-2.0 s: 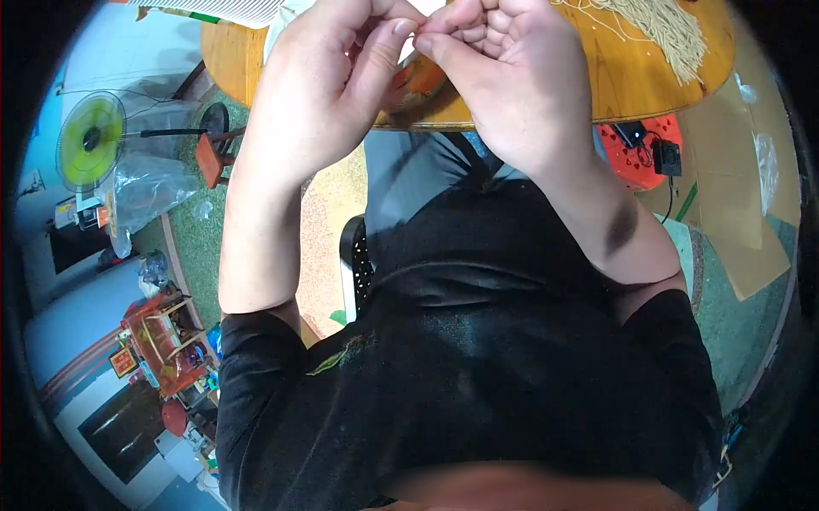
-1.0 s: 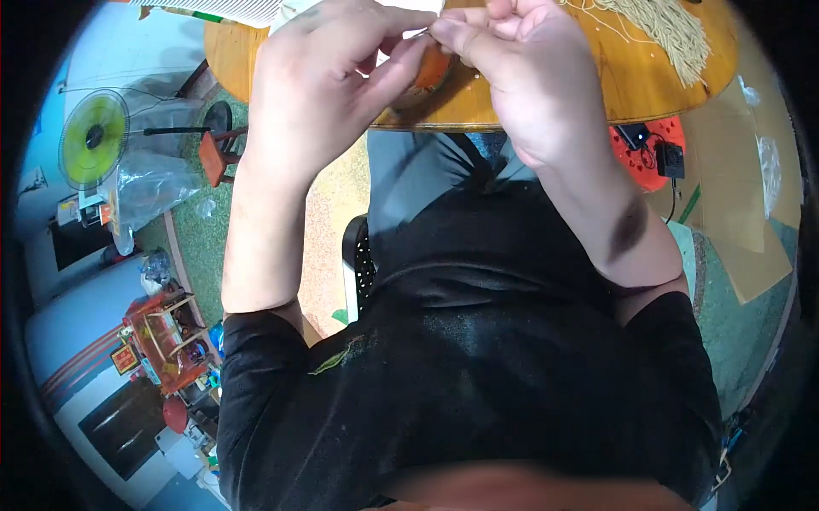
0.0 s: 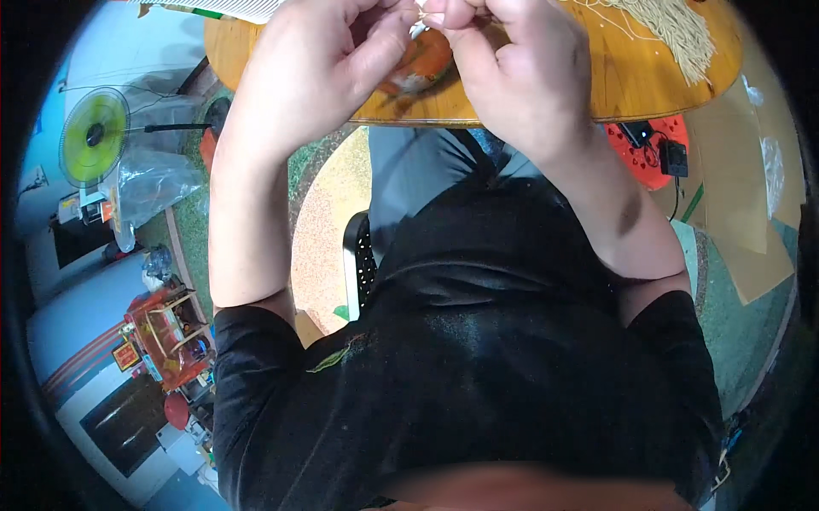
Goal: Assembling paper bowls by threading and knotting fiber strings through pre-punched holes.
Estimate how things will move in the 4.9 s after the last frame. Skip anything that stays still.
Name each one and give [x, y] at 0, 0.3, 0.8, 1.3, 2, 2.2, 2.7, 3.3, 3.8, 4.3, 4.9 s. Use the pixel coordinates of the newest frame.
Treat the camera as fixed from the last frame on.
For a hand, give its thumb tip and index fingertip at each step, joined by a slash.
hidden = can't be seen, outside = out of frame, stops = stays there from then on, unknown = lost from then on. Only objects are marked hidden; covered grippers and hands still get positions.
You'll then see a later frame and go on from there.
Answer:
orange Halloween paper bowl: [407, 49] [402, 47] [400, 48] [410, 41] [405, 43] [398, 48] [403, 46] [409, 38] [408, 46] [405, 42] [388, 34]
beige fiber string: [421, 14] [418, 12] [415, 23] [426, 12] [425, 12] [417, 13] [434, 23] [442, 40] [435, 49] [451, 45] [410, 7]
left hand: [413, 23]/[405, 26] outside/[432, 11] outside/[430, 17] outside/[449, 15] outside/[450, 12] [401, 5]/[413, 29] [429, 4]/[428, 23] [412, 4]/[407, 14] [423, 5]/[422, 23] outside/[413, 3] outside
right hand: [464, 11]/[475, 4] [443, 6]/[473, 2] [440, 35]/[454, 11] [436, 9]/outside [456, 23]/[471, 0] [432, 17]/[450, 2] [448, 45]/[458, 36] [462, 52]/[452, 75] [448, 54]/[445, 31] [450, 39]/[443, 25] [428, 11]/[438, 14]

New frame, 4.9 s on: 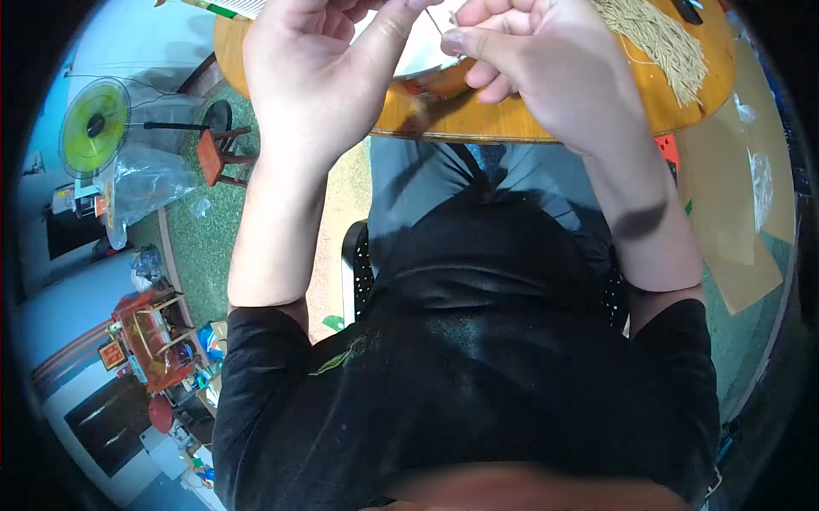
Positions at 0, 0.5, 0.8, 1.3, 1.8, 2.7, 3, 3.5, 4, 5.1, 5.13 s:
orange Halloween paper bowl: [415, 49] [422, 80] [419, 88] [419, 125] [425, 97] [427, 95] [430, 88] [424, 50] [524, 19] hidden outside
beige fiber string: [438, 26] [460, 43] [483, 36] [498, 57] [516, 59] [520, 98] [526, 102] [550, 63] outside hidden hidden
left hand: outside outside [457, 26]/outside [497, 104]/[501, 67] [521, 83]/[536, 42] [513, 76]/[521, 70] [503, 66]/[500, 66] [532, 153]/[495, 106] [455, 56]/outside [472, 34]/[450, 4] [467, 35]/[445, 6]
right hand: [452, 30]/[460, 34] [464, 46]/[456, 61] [483, 51]/[458, 57] [510, 83]/[480, 51] [543, 80]/[535, 60] [531, 83]/[537, 75] [550, 95]/[559, 90] [567, 58]/[570, 48] [598, 188]/[612, 45] unknown

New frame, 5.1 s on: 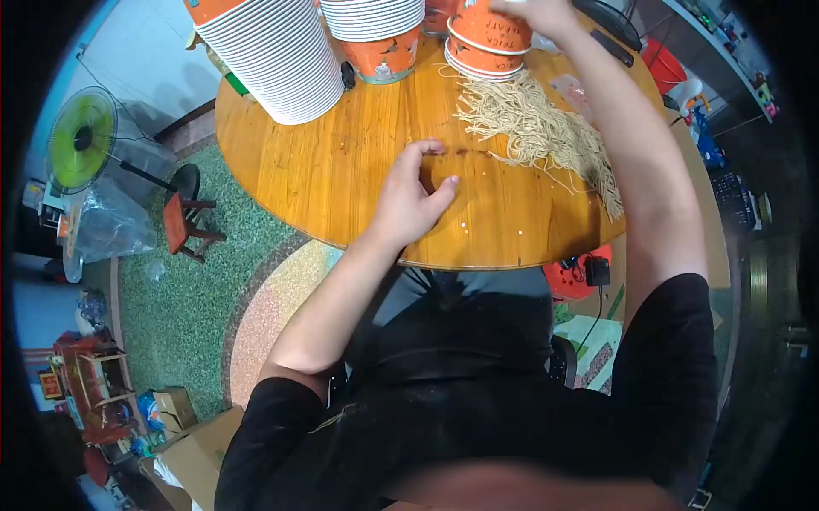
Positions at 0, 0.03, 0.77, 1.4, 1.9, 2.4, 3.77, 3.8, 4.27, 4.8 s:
orange Halloween paper bowl: hidden hidden hidden hidden [494, 37] [433, 168] [406, 166] stops
beige fiber string: hidden hidden hidden hidden hidden hidden [504, 237] [502, 240] [503, 243] [462, 318]
left hand: [452, 179]/[438, 151] [448, 180]/[434, 152] [452, 184]/[437, 156] [451, 185]/[439, 160] [419, 169]/[407, 158] [430, 244]/[433, 230] [471, 277]/[487, 263] [471, 276]/[484, 262] [446, 324]/[446, 308] [424, 328]/[429, 310]
right hand: [495, 8]/outside [488, 15]/outside outside unknown

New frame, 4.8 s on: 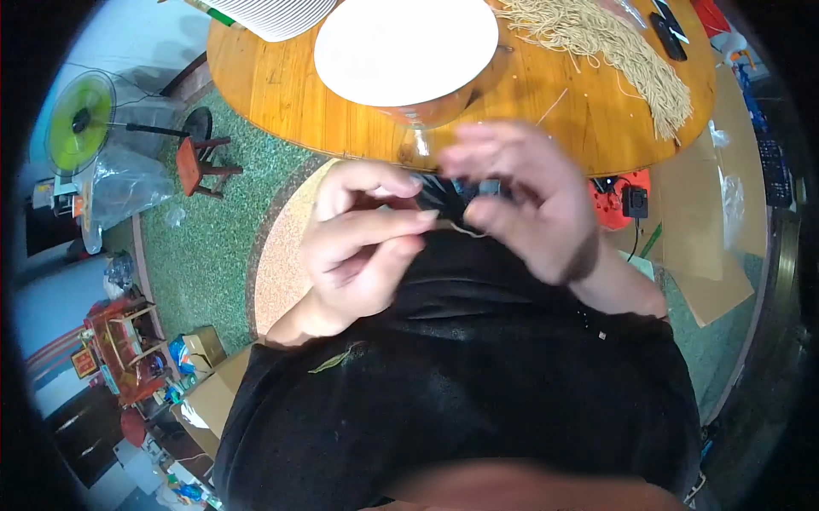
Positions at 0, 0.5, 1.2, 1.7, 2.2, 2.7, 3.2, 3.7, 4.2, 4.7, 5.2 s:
orange Halloween paper bowl: [407, 51] [407, 51] [392, 89] [388, 101] [391, 103] [406, 93] [422, 79] [431, 81] [434, 91] [417, 100] [416, 89]
beige fiber string: [471, 231] [508, 156] [451, 121] [446, 119] [450, 109] [498, 160] [479, 102] [509, 153] [492, 90] [474, 107] [464, 117]
left hand: [420, 242]/[426, 219] [438, 211]/[434, 201] [363, 102]/[364, 74] [334, 112]/[350, 62] [355, 130]/[352, 75] [368, 81]/[352, 56] [392, 75]/[377, 27] [401, 59]/[390, 18] [409, 95]/[406, 57] [375, 126]/[387, 88] [417, 125]/[409, 111]
right hand: [467, 214]/[463, 136] [440, 217]/[437, 210] [459, 129]/[458, 124] [459, 126]/[452, 123] [465, 114]/[455, 109] [497, 90]/[491, 91] [515, 130]/[503, 113] [509, 79]/[502, 82] [524, 107]/[510, 103] [488, 109]/[475, 101] [475, 122]/[462, 114]

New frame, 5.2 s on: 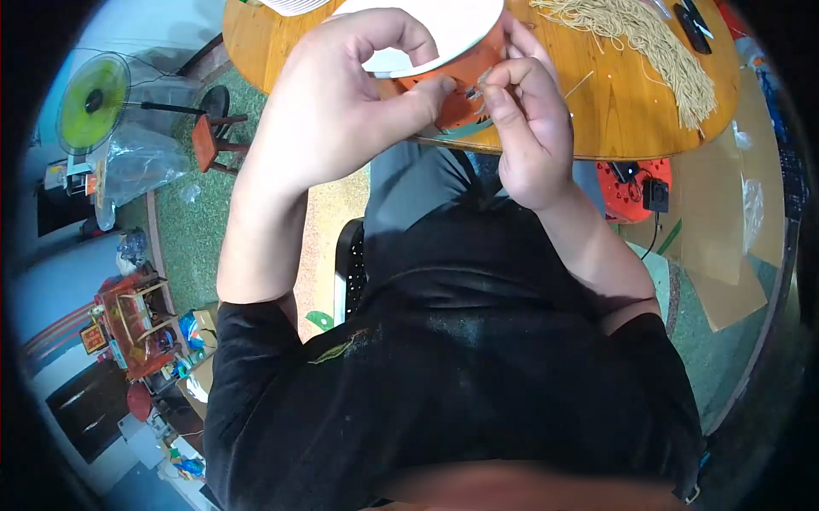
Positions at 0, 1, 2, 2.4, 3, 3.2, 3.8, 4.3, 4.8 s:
orange Halloween paper bowl: [435, 57] [459, 50] [446, 58] [447, 63] [447, 67] [449, 65] [448, 55] stops
beige fiber string: [484, 84] [488, 129] [486, 92] [467, 83] [465, 80] [465, 81] [471, 71] [479, 81] [494, 105]
left hand: [434, 88]/[426, 74] [441, 90]/[470, 49] [430, 59]/[443, 31] [450, 58]/[463, 50] [453, 77]/[478, 76] [453, 76]/[471, 75] [458, 42]/[468, 41] [467, 74]/[477, 58] [459, 60]/[483, 49]
right hand: [496, 90]/[482, 81] [492, 104]/[471, 109] [483, 109]/[486, 108] [473, 96]/[475, 95] [466, 91]/[466, 91] [464, 92]/[467, 94] [474, 96]/[476, 93] [471, 93]/[472, 90] [509, 113]/[511, 103]

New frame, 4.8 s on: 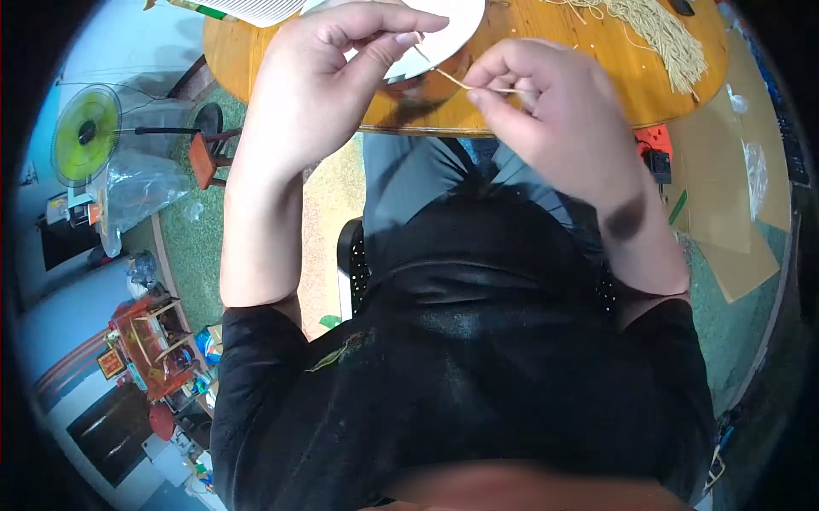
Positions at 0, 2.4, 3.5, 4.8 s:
orange Halloween paper bowl: [407, 41] [382, 64] [384, 53] [424, 60]
beige fiber string: [461, 84] [439, 54] [454, 62] [453, 90]
left hand: [417, 44]/[439, 29] [438, 93]/[416, 65] [408, 103]/[426, 92] [458, 34]/[450, 50]
right hand: [479, 91]/[480, 80] [456, 50]/[452, 57] [488, 20]/[493, 22] [456, 90]/[450, 84]

